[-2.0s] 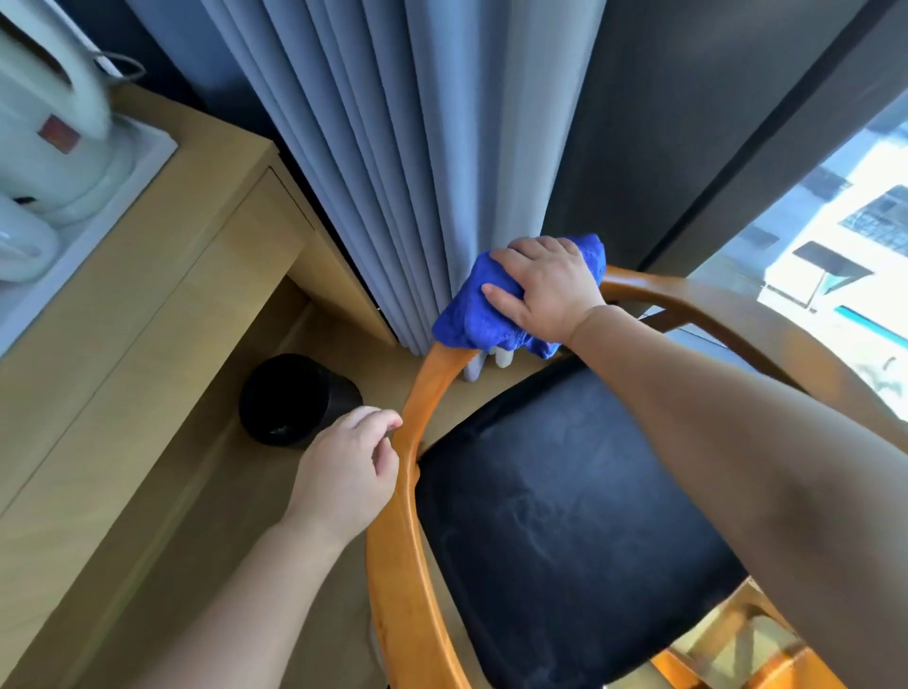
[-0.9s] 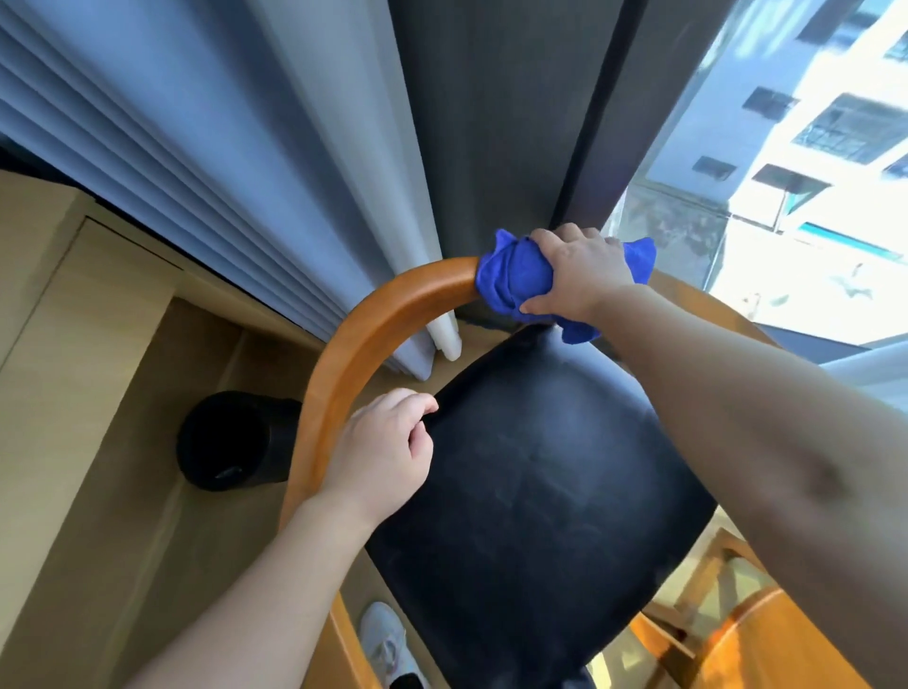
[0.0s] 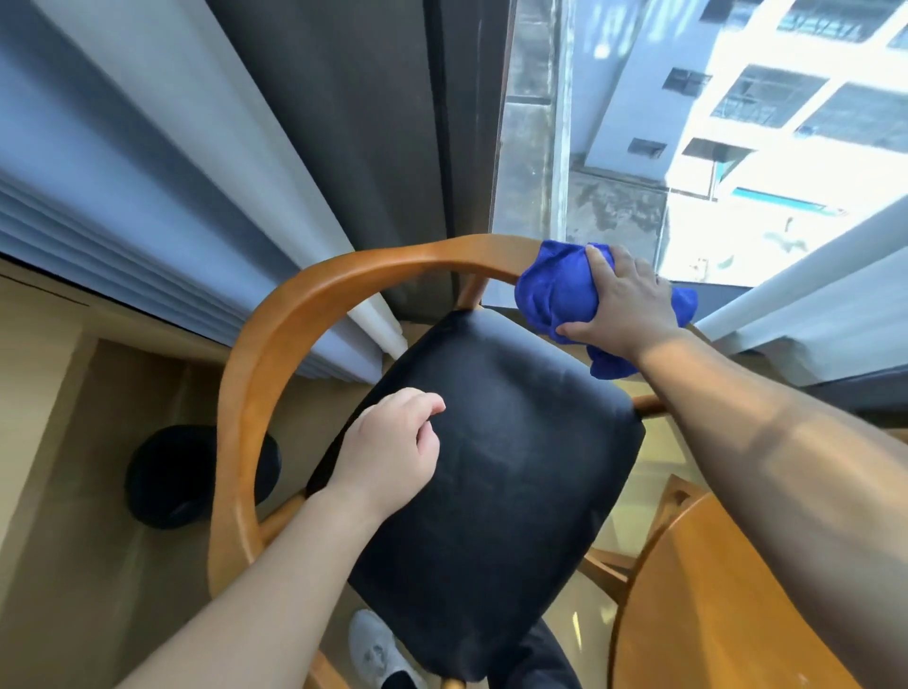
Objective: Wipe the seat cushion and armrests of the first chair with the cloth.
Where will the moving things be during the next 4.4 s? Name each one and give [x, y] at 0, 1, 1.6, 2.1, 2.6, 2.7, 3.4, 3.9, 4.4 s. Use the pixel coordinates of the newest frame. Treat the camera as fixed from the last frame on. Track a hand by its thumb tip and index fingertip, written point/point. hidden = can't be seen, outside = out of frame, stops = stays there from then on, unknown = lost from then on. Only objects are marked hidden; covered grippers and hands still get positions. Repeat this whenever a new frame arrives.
blue cleaning cloth: [570, 293] [670, 364] [706, 398] [633, 468] [445, 433] [419, 385] [310, 355] [355, 315] [275, 425]
left hand: [426, 424]/[441, 405] [497, 463]/[515, 444] [466, 481]/[486, 463] [347, 544]/[371, 520] [195, 578]/[197, 495] [209, 561]/[195, 480] [228, 562]/[225, 478] [222, 561]/[229, 478] [217, 566]/[236, 480]
right hand: [561, 329]/[593, 248] [650, 398]/[703, 322] [695, 429]/[748, 374] [629, 501]/[658, 459] [426, 432]/[473, 395] [396, 377]/[445, 349] [289, 365]/[330, 309] [343, 322]/[385, 286] [263, 452]/[289, 374]

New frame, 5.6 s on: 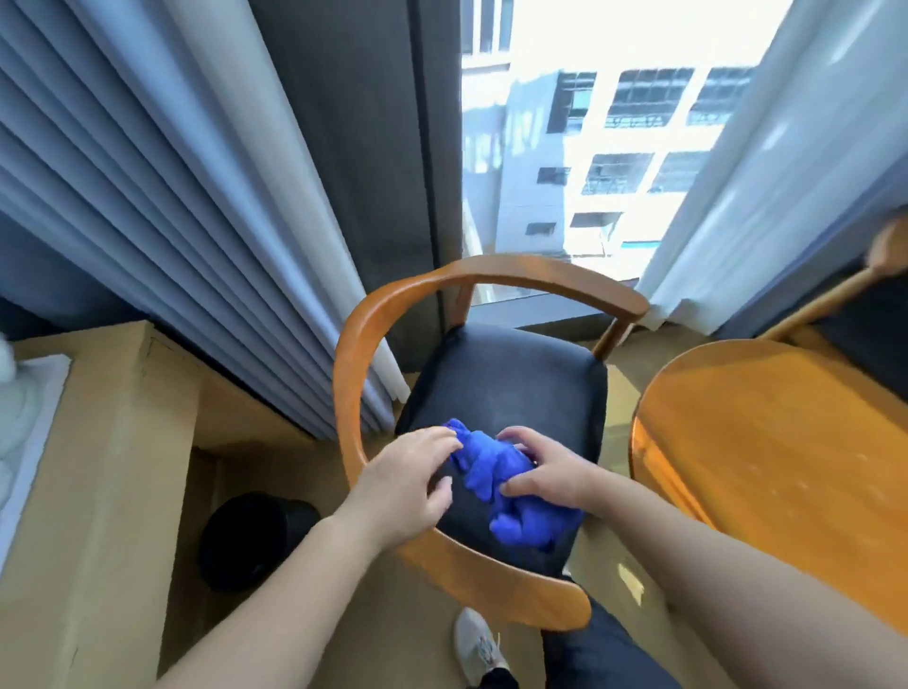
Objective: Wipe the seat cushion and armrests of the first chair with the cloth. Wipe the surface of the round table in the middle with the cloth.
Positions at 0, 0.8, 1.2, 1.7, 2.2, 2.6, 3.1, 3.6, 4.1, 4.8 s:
blue cleaning cloth: [499, 477] outside outside outside outside outside outside [907, 496] [880, 470] outside
left hand: [444, 479]/[456, 444] outside outside outside outside outside [891, 616]/[854, 569] [876, 644]/[843, 571] [879, 647]/[841, 571] [836, 686]/[787, 615]
right hand: [500, 494]/[492, 444] outside outside outside outside outside outside/[884, 557] [886, 526]/[837, 476] [842, 495]/[812, 446] outside/[896, 611]

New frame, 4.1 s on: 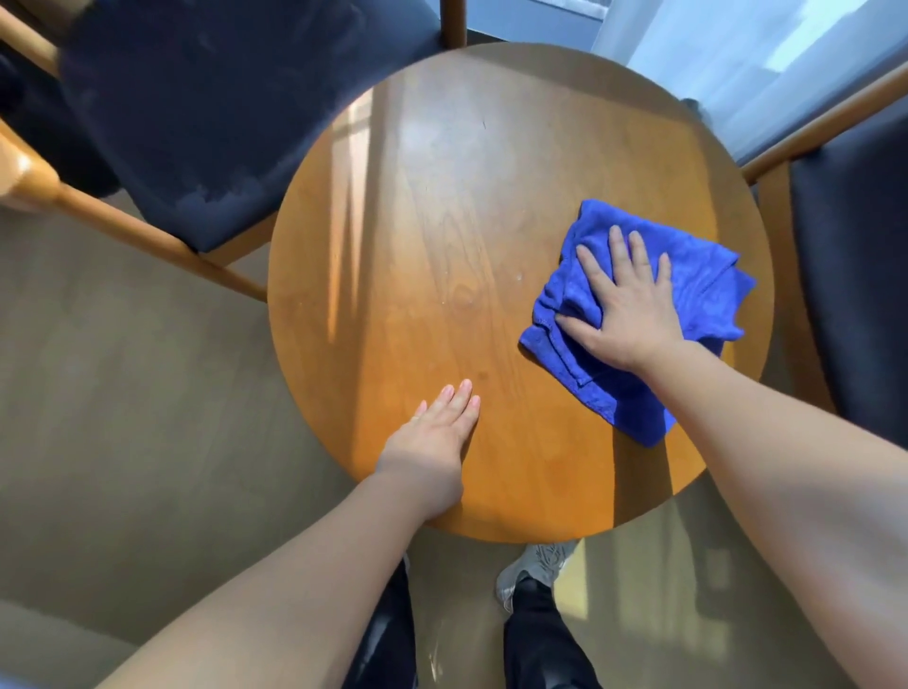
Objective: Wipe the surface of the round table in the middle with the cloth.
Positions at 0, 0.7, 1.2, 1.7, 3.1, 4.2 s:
blue cleaning cloth: [636, 310] [562, 467] [513, 472] [541, 415] [433, 444] [363, 218]
left hand: [437, 457]/[474, 380] [331, 448]/[348, 369] [291, 453]/[320, 374] [290, 454]/[318, 373] [278, 445]/[305, 367] [252, 412]/[249, 356]
right hand: [559, 314]/[584, 247] [493, 517]/[502, 448] [439, 524]/[461, 446] [483, 436]/[491, 364] [375, 497]/[376, 431] [302, 228]/[300, 169]

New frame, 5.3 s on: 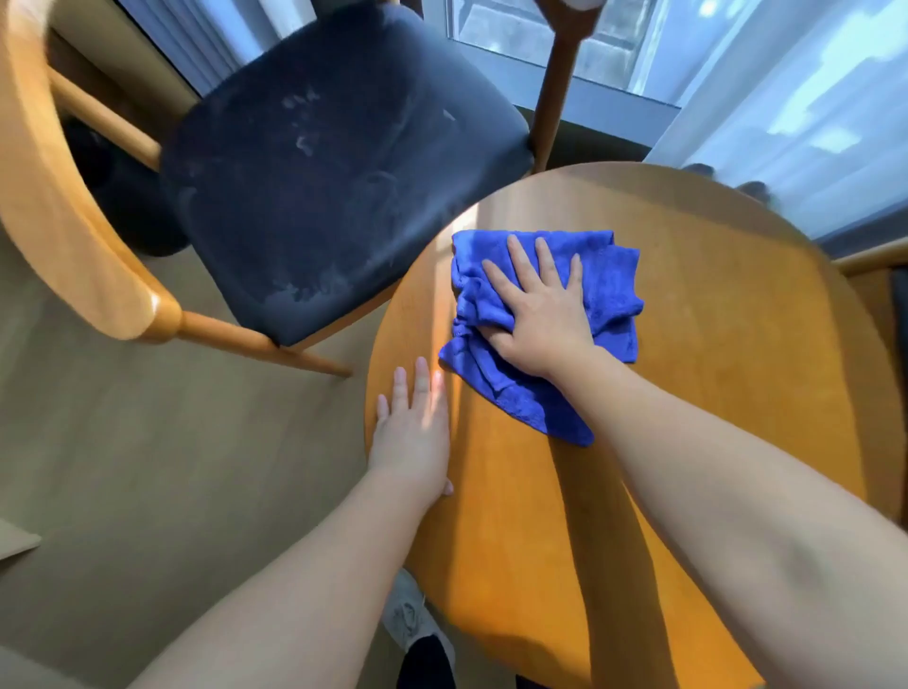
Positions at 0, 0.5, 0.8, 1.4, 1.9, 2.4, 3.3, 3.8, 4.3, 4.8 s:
blue cleaning cloth: [539, 321] [536, 252] [584, 280] [676, 409] [660, 314] [662, 244] [829, 482] [823, 362] [726, 244] [800, 349]
left hand: [446, 484]/[434, 365] [443, 481]/[432, 364] [444, 479]/[435, 362] [501, 458]/[515, 338] [534, 452]/[523, 324] [531, 452]/[520, 325] [538, 453]/[530, 325] [536, 450]/[527, 323] stops
right hand: [480, 318]/[489, 259] [480, 244]/[493, 188] [526, 265]/[543, 212] [618, 398]/[642, 338] [605, 289]/[631, 238] [609, 216]/[639, 166] [796, 444]/[857, 412] [783, 317]/[847, 288] [669, 203]/[713, 166] [739, 316]/[796, 271]

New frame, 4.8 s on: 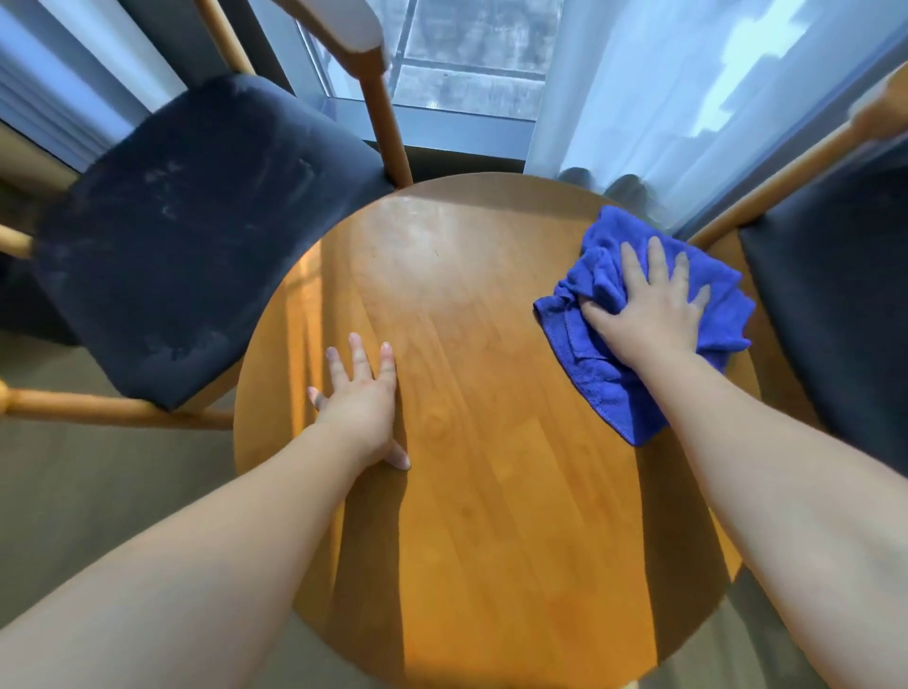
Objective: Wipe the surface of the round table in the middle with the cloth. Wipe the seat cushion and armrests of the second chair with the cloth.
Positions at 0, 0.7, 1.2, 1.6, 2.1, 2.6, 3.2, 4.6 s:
blue cleaning cloth: [641, 318] outside hidden hidden hidden outside outside [823, 194]
left hand: [407, 462]/[382, 340] outside/[568, 559] unknown
right hand: [579, 298]/[625, 248] outside unknown

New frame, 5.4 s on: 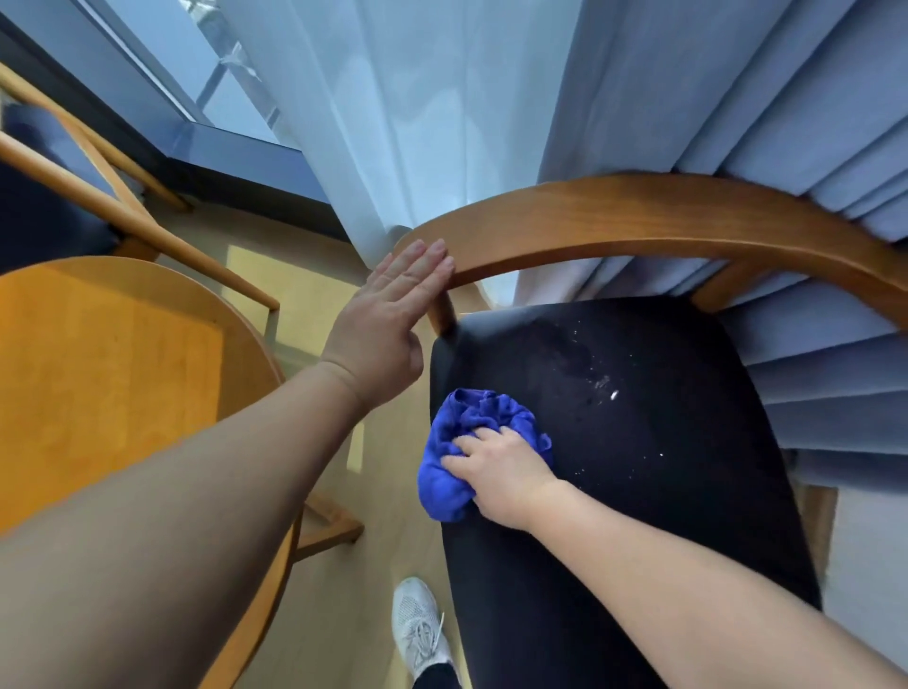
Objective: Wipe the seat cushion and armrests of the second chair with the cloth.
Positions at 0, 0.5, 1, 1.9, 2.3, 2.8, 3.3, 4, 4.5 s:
blue cleaning cloth: [471, 438] [521, 320] [511, 422] [584, 323] [585, 322] [597, 499] [650, 372] [663, 383] [684, 461]
left hand: [399, 330]/[444, 257] [394, 436]/[409, 382] [397, 481]/[416, 433] [433, 481]/[453, 435] [453, 473]/[473, 429] [471, 457]/[492, 411] [503, 450]/[525, 407] [521, 455]/[544, 416] [532, 464]/[558, 425]
right hand: [472, 479]/[449, 457] [511, 333]/[516, 302] [513, 482]/[493, 434] [602, 343]/[577, 301] [587, 345]/[580, 310] [611, 581]/[578, 518] [684, 405]/[648, 357] [668, 441]/[644, 391] [725, 514]/[682, 452]

